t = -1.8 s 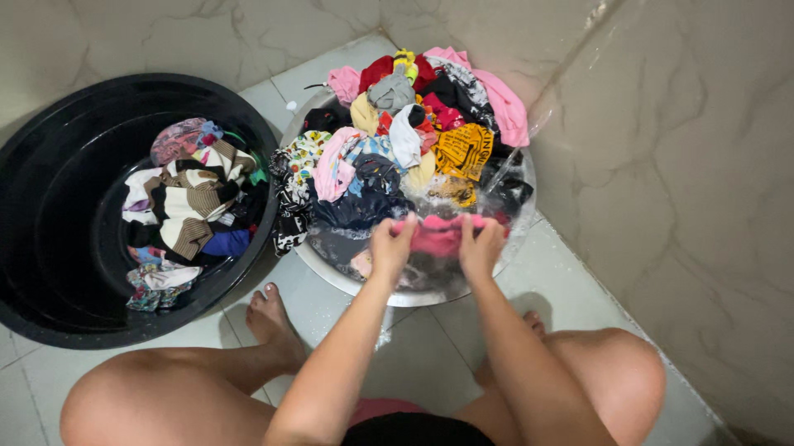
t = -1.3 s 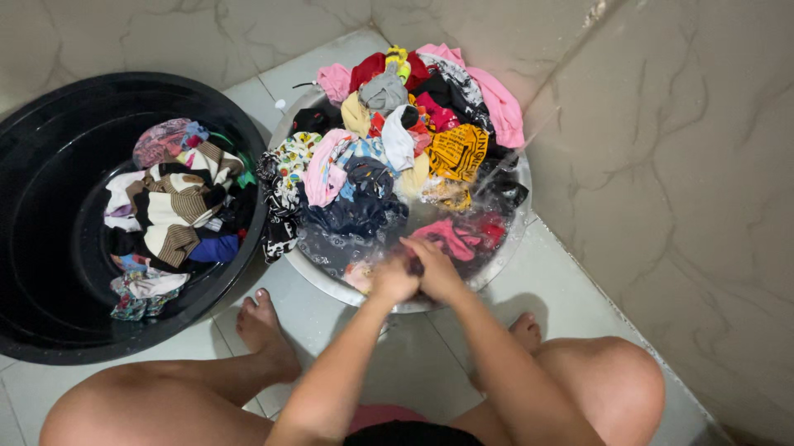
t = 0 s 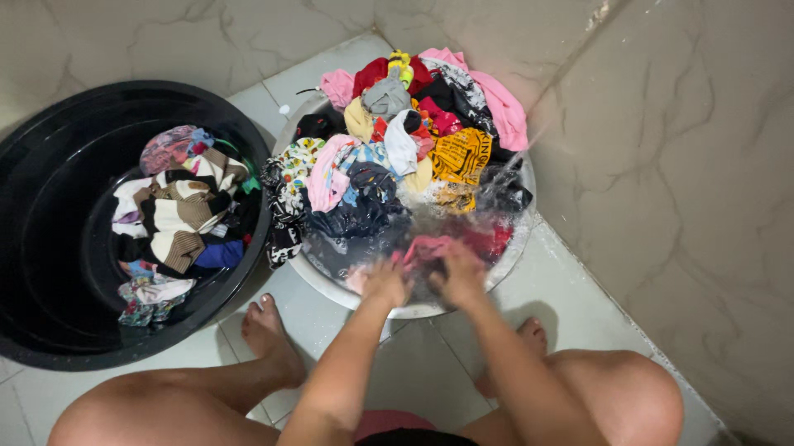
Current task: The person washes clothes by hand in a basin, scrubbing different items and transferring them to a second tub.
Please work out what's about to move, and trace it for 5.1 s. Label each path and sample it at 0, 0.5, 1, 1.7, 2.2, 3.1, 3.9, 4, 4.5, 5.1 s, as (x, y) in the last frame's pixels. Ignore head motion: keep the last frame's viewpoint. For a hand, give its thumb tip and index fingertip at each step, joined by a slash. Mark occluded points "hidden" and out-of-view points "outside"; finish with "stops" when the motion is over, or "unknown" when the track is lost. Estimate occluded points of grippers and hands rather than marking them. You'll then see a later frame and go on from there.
small bright pink garment: (426, 251) (453, 265) (418, 264) (433, 256) (428, 259) (347, 208) (184, 218) stops
peach floral garment: (357, 280) (357, 280) (357, 280) (357, 280) (357, 280) (357, 280) (403, 283) (388, 284) (431, 273) (392, 260)
left hand: (410, 284)/(403, 254) (405, 221)/(398, 216) (386, 218)/(404, 227) (441, 235)/(435, 230) (408, 220)/(431, 221) (310, 215)/(327, 208) (390, 264)/(382, 267) (389, 253)/(391, 257) (424, 243)/(424, 256) (357, 253)/(338, 249)
right hand: (433, 275)/(451, 241) (427, 265)/(430, 249) (425, 228)/(405, 237) (437, 231)/(425, 228) (433, 234)/(443, 221) (430, 223)/(431, 215) (426, 258)/(433, 267) (394, 262)/(398, 260) (446, 215)/(452, 238) (441, 255)/(445, 239)

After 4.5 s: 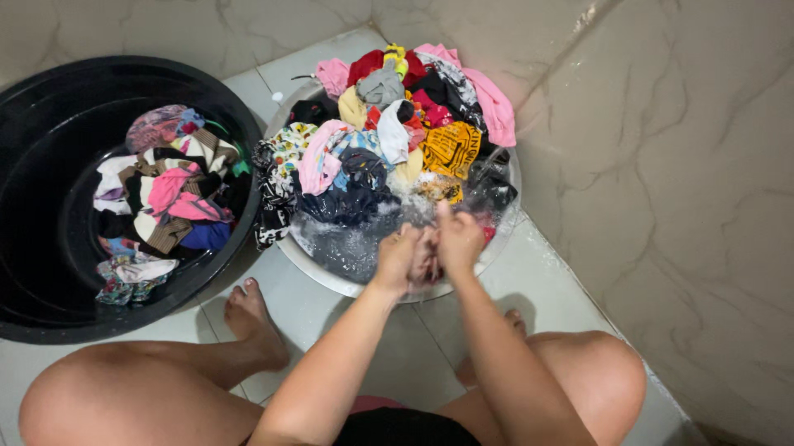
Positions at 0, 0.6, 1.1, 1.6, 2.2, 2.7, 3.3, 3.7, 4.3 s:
peach floral garment: (426, 258) (388, 241) (392, 246) (404, 249) (398, 236) (397, 263) (427, 239) (404, 218) (428, 208)
left hand: (420, 230)/(420, 243) (354, 239)/(335, 235) (395, 281)/(383, 268) (364, 252)/(367, 238) (341, 233)/(308, 219) (390, 259)/(389, 266) (429, 246)/(427, 251) (393, 268)/(384, 228) (409, 243)/(395, 233)
right hand: (443, 204)/(448, 228) (436, 246)/(441, 231) (449, 256)/(454, 252) (448, 209)/(441, 211) (466, 219)/(469, 214) (418, 272)/(426, 263) (437, 214)/(440, 223) (416, 258)/(425, 235) (453, 210)/(439, 202)

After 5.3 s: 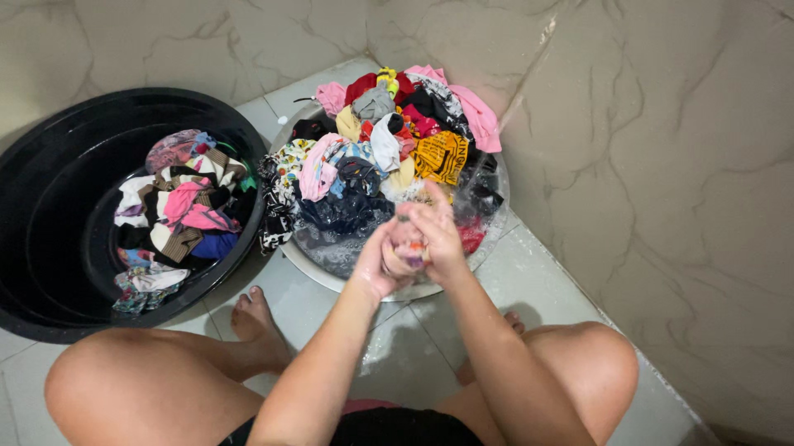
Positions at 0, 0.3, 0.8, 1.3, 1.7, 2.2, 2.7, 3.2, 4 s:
peach floral garment: (412, 249) (384, 211) (420, 237) (390, 258) (383, 267) (375, 276) (367, 244) (223, 190) (231, 218)
red garment with drawstring: (470, 235) (470, 235) (470, 235) (470, 235) (470, 235) (470, 235) (470, 235) (470, 235) (424, 261)
left hand: (391, 224)/(411, 231) (393, 203)/(384, 204) (401, 223)/(411, 224) (419, 241)/(437, 236) (433, 269)/(430, 268) (404, 251)/(399, 264) (359, 233)/(368, 237) (277, 196)/(295, 203) (377, 334)/(372, 286)
right hand: (421, 211)/(418, 190) (431, 215)/(413, 226) (436, 217)/(438, 204) (351, 307)/(357, 307) (352, 325)/(353, 312) (357, 322)/(355, 319) (427, 233)/(434, 231) (440, 259)/(450, 255) (413, 285)/(427, 280)

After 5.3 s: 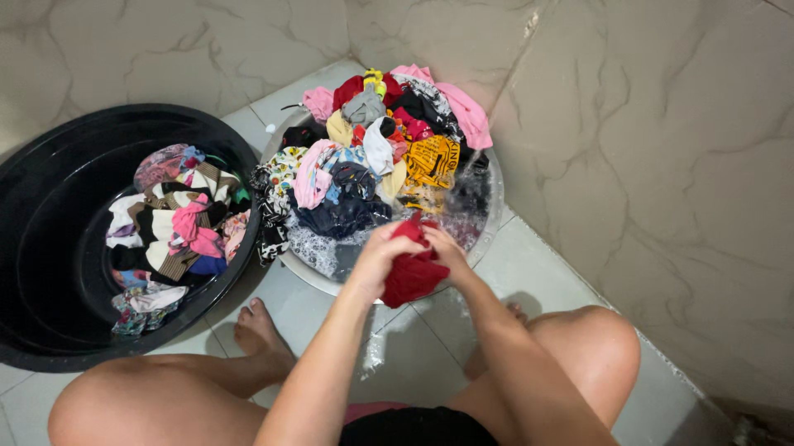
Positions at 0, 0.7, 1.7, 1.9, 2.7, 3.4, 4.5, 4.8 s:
red garment with drawstring: (413, 265) (407, 264) (383, 242) (370, 232) (387, 235) (377, 242) (386, 240) (373, 228)
left hand: (415, 248)/(422, 240) (400, 247)/(408, 248) (381, 260)/(383, 268) (374, 238)/(373, 248) (378, 206)/(386, 212) (399, 224)/(410, 224) (366, 207)/(345, 219) (377, 216)/(391, 218)
right hand: (418, 258)/(416, 234) (410, 234)/(418, 249) (412, 262)/(413, 266) (370, 274)/(372, 275) (420, 271)/(419, 266) (393, 241)/(396, 230) (403, 213)/(416, 217) (353, 247)/(377, 243)

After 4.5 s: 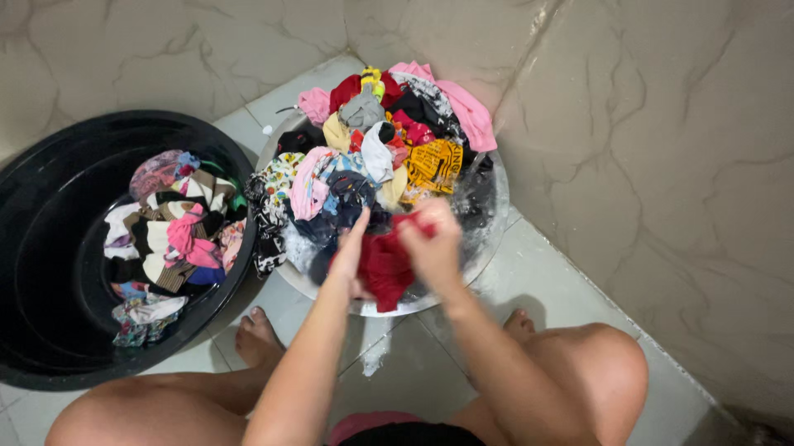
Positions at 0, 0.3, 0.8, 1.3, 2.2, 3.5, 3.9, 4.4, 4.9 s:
red garment with drawstring: (388, 260) (376, 251) (413, 238) (418, 251) (391, 259) (396, 270) (397, 242) (398, 249) (401, 254)
left hand: (367, 217)/(345, 226) (379, 225)/(394, 226) (359, 215)/(339, 201) (397, 286)/(387, 270) (394, 221)/(396, 223) (404, 315)/(382, 281) (381, 254)/(386, 248) (338, 214)/(327, 203) (406, 260)/(390, 247)
right hand: (406, 225)/(419, 229) (354, 265)/(379, 261) (482, 205)/(502, 203) (422, 284)/(417, 270) (378, 236)/(394, 238) (429, 270)/(442, 264) (470, 199)/(470, 200) (497, 199)/(500, 192) (417, 294)/(426, 259)

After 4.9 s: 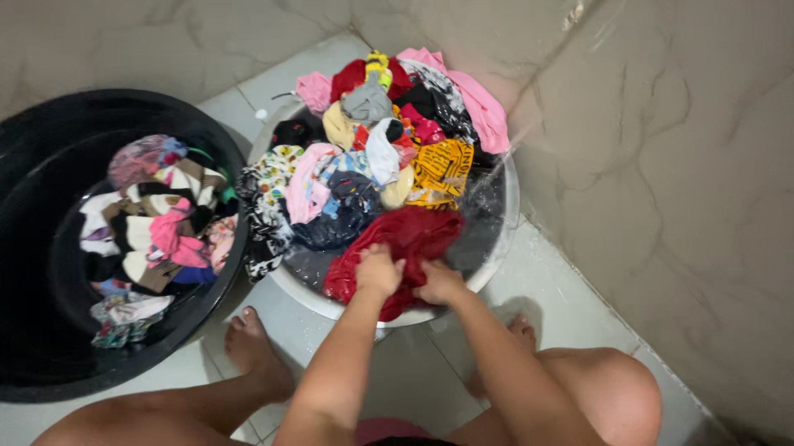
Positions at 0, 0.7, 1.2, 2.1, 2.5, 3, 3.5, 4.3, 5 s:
red garment with drawstring: (397, 253) (403, 276) (400, 263) (395, 266) (405, 265) (411, 279) (415, 244) (479, 157) (443, 236)
left hand: (403, 260)/(387, 245) (398, 259)/(397, 261) (359, 275)/(356, 273) (362, 279)/(370, 247) (387, 278)/(390, 260) (406, 291)/(410, 272) (387, 252)/(388, 226) (431, 246)/(361, 208) (422, 211)/(435, 201)
right hand: (414, 295)/(423, 257) (422, 245)/(431, 238) (454, 228)/(464, 210) (435, 286)/(422, 255) (434, 269)/(431, 256) (436, 293)/(427, 279) (429, 261)/(428, 225) (538, 194)/(537, 140) (480, 222)/(436, 223)

